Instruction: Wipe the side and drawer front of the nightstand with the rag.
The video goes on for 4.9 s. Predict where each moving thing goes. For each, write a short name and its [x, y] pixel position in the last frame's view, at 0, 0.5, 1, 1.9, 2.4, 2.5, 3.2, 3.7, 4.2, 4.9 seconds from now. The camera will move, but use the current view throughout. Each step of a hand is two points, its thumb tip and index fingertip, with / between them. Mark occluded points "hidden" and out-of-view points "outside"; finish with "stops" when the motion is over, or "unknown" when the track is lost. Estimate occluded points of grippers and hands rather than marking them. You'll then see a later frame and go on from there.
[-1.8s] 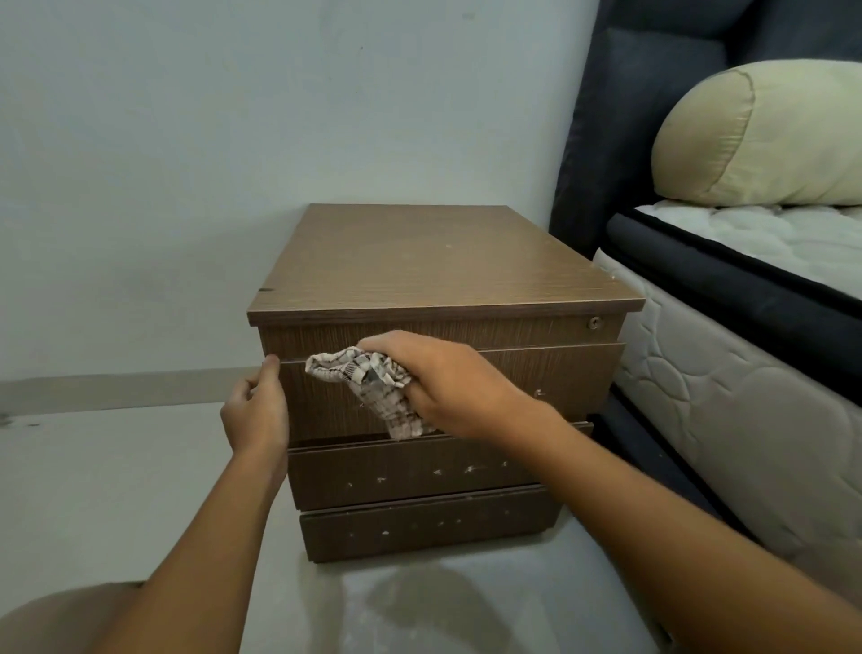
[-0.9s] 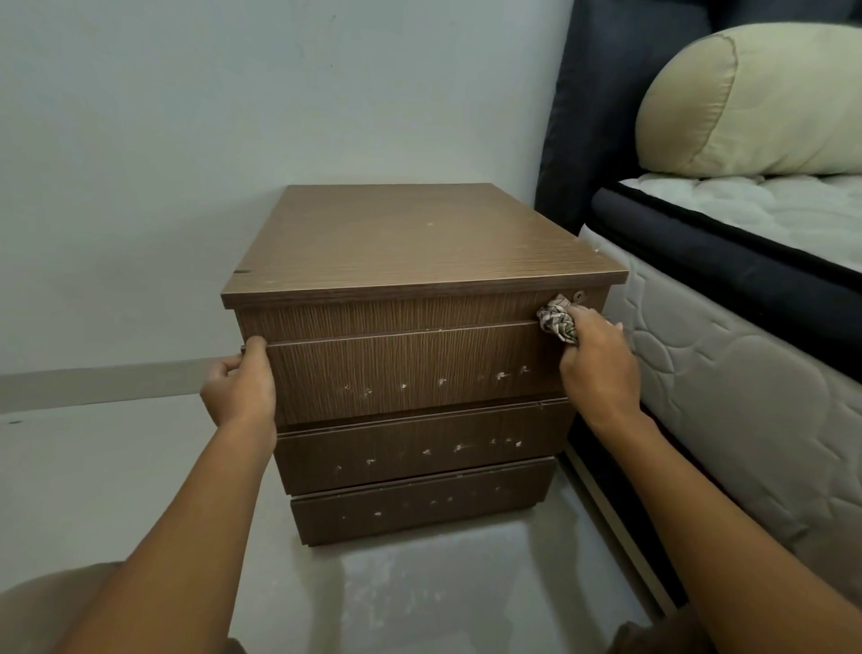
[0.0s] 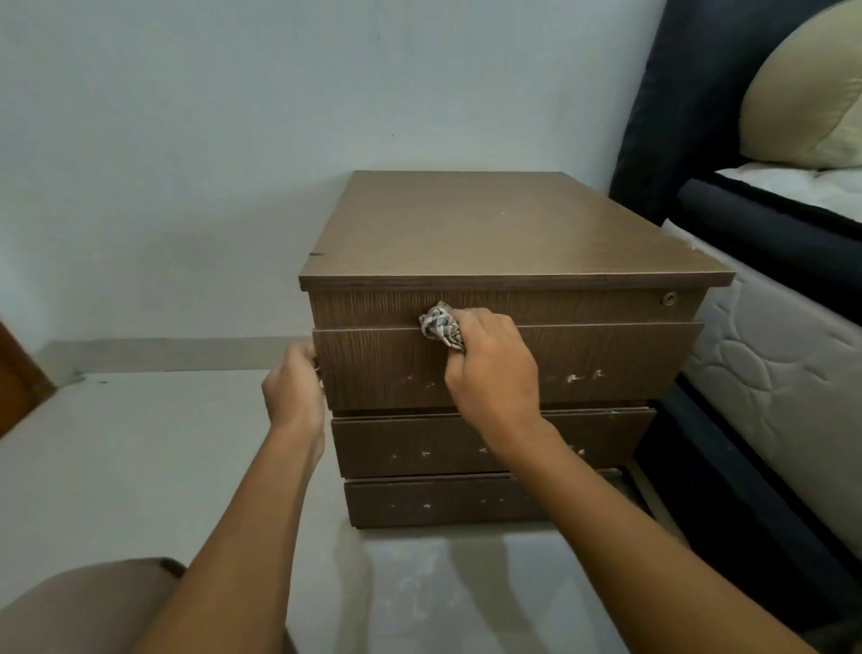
checkered rag: [442, 326] [287, 332] [374, 337] [592, 410] [676, 380] [664, 378] [555, 375] [442, 383] [307, 412] [309, 464]
left hand: [301, 347]/[324, 346] [274, 362]/[321, 348] [276, 367]/[327, 349] [351, 343]/[334, 350] [348, 344]/[330, 349] [350, 345]/[334, 350] [320, 351]/[336, 368] [332, 325]/[324, 352] [307, 309]/[323, 353] [311, 309]/[323, 353]
right hand: [459, 344]/[450, 313] [311, 349]/[285, 317] [404, 360]/[388, 313] [603, 394]/[598, 389] [673, 384]/[697, 365] [656, 380]/[695, 363] [528, 399]/[576, 365] [421, 415]/[458, 368] [304, 449]/[307, 383] [349, 481]/[307, 433]

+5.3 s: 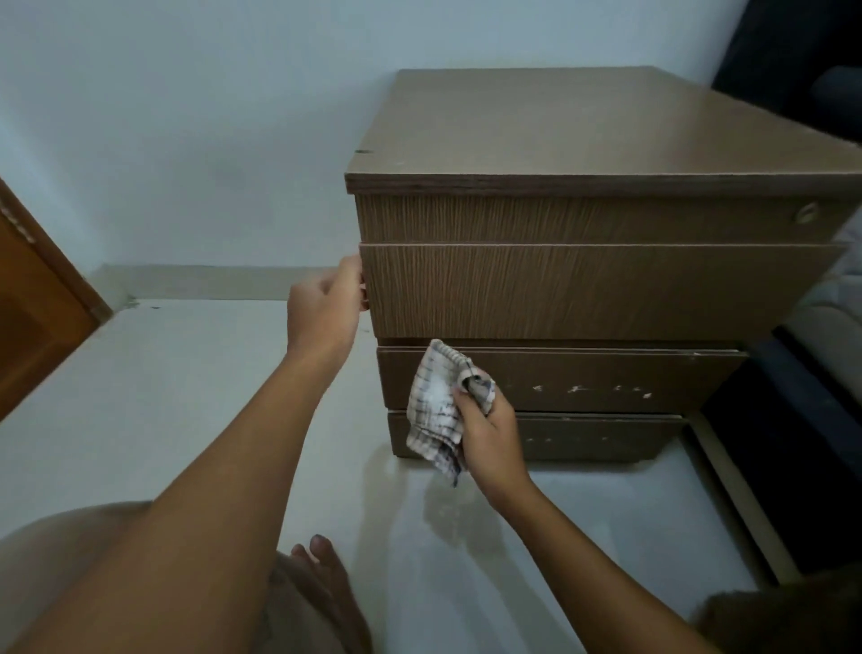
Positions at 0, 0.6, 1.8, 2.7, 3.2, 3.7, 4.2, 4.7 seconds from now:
checkered rag: [442, 405] [639, 393] [720, 365] [624, 369] [504, 365] [370, 379] [387, 375] [435, 377]
brown wooden drawer: [552, 380] [551, 383] [554, 390] [549, 388] [582, 387] [547, 385] [553, 385] [559, 385]
left hand: [353, 253]/[373, 286] [399, 339]/[381, 341] [397, 351]/[378, 359] [385, 351]/[388, 363] [362, 369]/[376, 361] [335, 374]/[369, 368] [333, 379]/[378, 377] [336, 383]/[383, 373]
right hand: [453, 389]/[448, 366] [629, 404]/[645, 363] [733, 387]/[709, 348] [613, 398]/[599, 347] [501, 395]/[486, 347] [384, 406]/[351, 358] [405, 404]/[360, 361] [451, 407]/[427, 350]

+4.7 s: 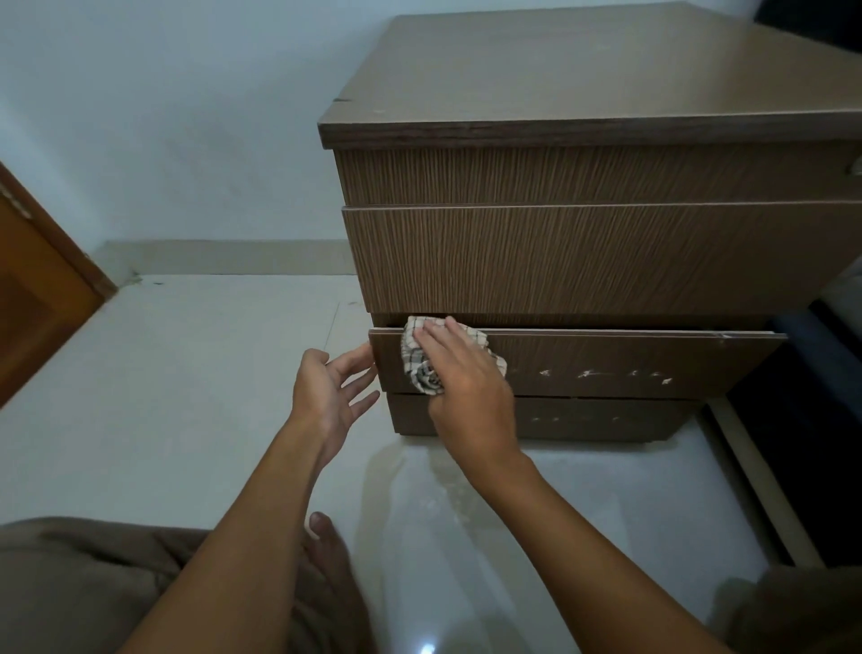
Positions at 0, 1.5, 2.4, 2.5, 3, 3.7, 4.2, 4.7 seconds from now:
checkered rag: [431, 355] [723, 413] [624, 370] [607, 371] [514, 369] [340, 454] [408, 389] [407, 369]
left hand: [327, 361]/[378, 351] [389, 344]/[387, 337] [370, 350]/[378, 342] [370, 348]/[380, 341] [369, 338]/[379, 335] [356, 329]/[381, 333] [364, 336]/[391, 337] [358, 332]/[384, 345]
right hand: [448, 386]/[423, 326] [726, 420]/[757, 402] [588, 383]/[651, 363] [573, 381]/[634, 362] [484, 385]/[539, 360] [335, 447]/[353, 406] [405, 382]/[443, 366] [410, 412]/[427, 343]

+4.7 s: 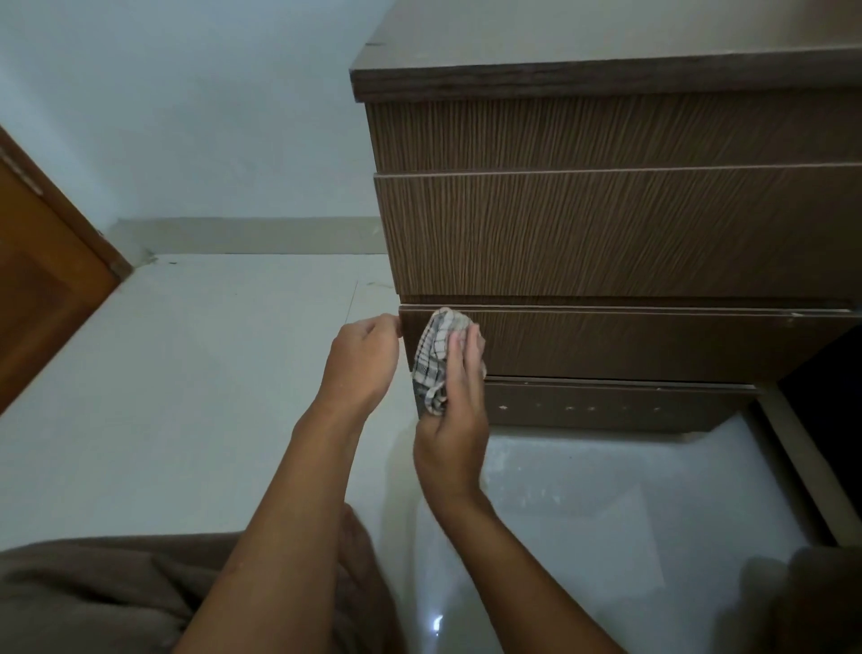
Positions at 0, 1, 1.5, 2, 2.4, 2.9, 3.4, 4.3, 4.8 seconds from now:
checkered rag: [439, 356] [542, 440] [730, 429] [745, 423] [750, 408] [737, 408] [706, 403] [532, 402] [410, 408]
brown wooden drawer: [586, 406] [594, 405] [568, 404] [567, 404] [564, 407] [565, 408] [564, 409] [593, 408] [562, 411]
left hand: [387, 316]/[414, 330] [423, 372]/[413, 358] [427, 373]/[414, 370] [426, 376]/[412, 373] [430, 378]/[411, 378] [428, 379]/[410, 379] [427, 380]/[410, 380] [400, 390]/[412, 389] [370, 383]/[412, 390]
right hand: [442, 402]/[463, 328] [551, 426]/[552, 416] [722, 450]/[742, 413] [737, 443]/[754, 404] [761, 441]/[761, 390] [752, 436]/[745, 389] [704, 434]/[693, 390] [520, 431]/[515, 381] [416, 433]/[392, 383]

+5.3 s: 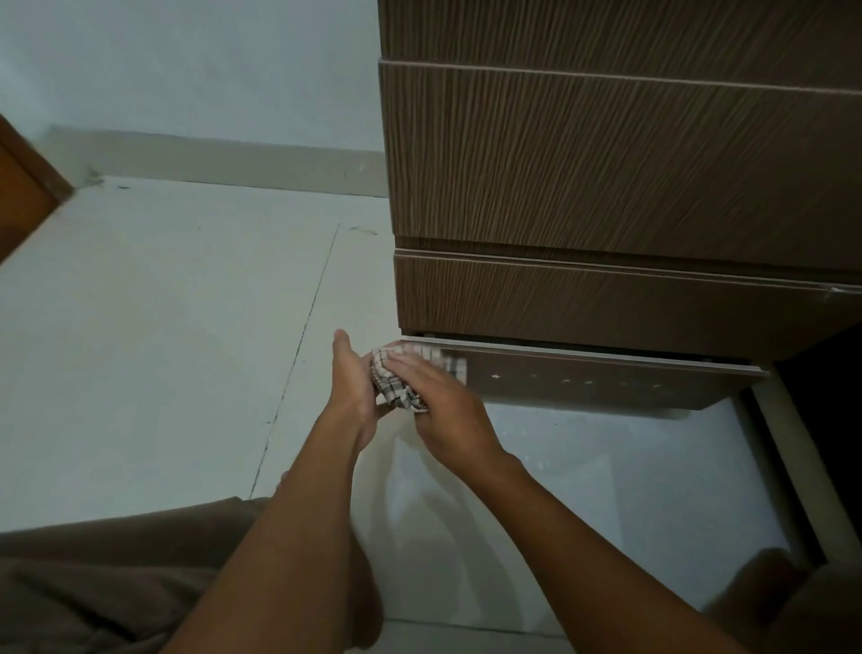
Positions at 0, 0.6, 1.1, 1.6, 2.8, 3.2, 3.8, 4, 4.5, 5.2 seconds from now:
checkered rag: [404, 373] [508, 430] [647, 427] [695, 412] [511, 384] [426, 379] [425, 431] [408, 402] [374, 372] [466, 253]
left hand: [344, 332]/[408, 347] [406, 346]/[400, 346] [410, 339]/[400, 337] [407, 338]/[397, 337] [402, 337]/[399, 338] [404, 335]/[403, 339] [405, 332]/[395, 338] [404, 334]/[396, 338] [363, 320]/[370, 332] [426, 200]/[439, 216]
right hand: [423, 409]/[387, 355] [518, 412]/[517, 406] [662, 430]/[676, 411] [708, 413]/[742, 401] [488, 397]/[532, 378] [411, 422]/[449, 411] [441, 428]/[439, 415] [426, 398]/[420, 389] [387, 358]/[372, 342] [500, 206]/[471, 178]

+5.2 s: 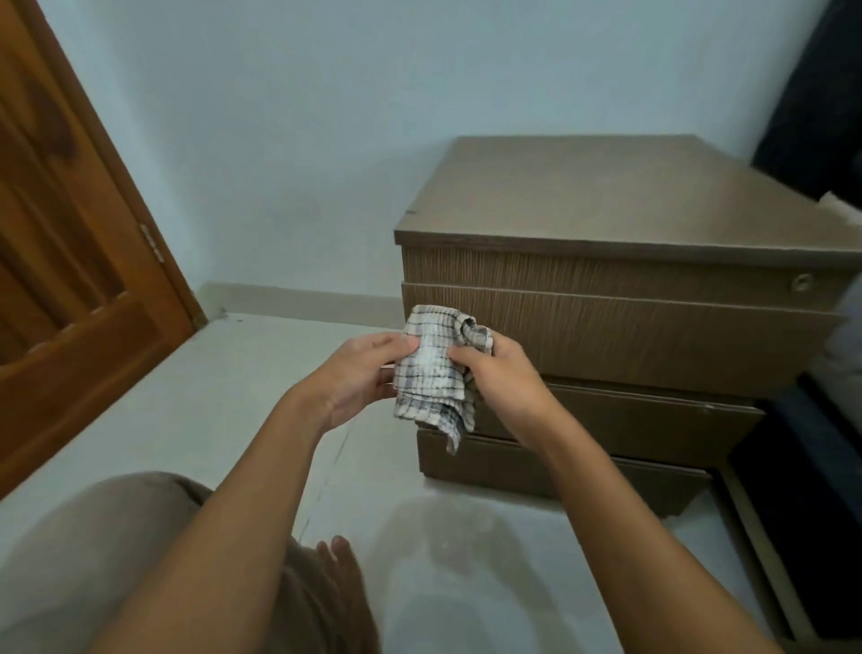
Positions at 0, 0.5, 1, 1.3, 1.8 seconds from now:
checkered rag: [436, 369] [464, 213] [444, 213] [448, 204] [451, 202]
left hand: [417, 344]/[428, 351] [436, 196]/[431, 192] [416, 172]/[413, 164] [429, 213]/[431, 203] [436, 207]/[433, 196]
right hand: [450, 348]/[436, 336] [474, 198]/[481, 165] [461, 170]/[480, 135] [442, 220]/[450, 198] [474, 206]/[463, 195]

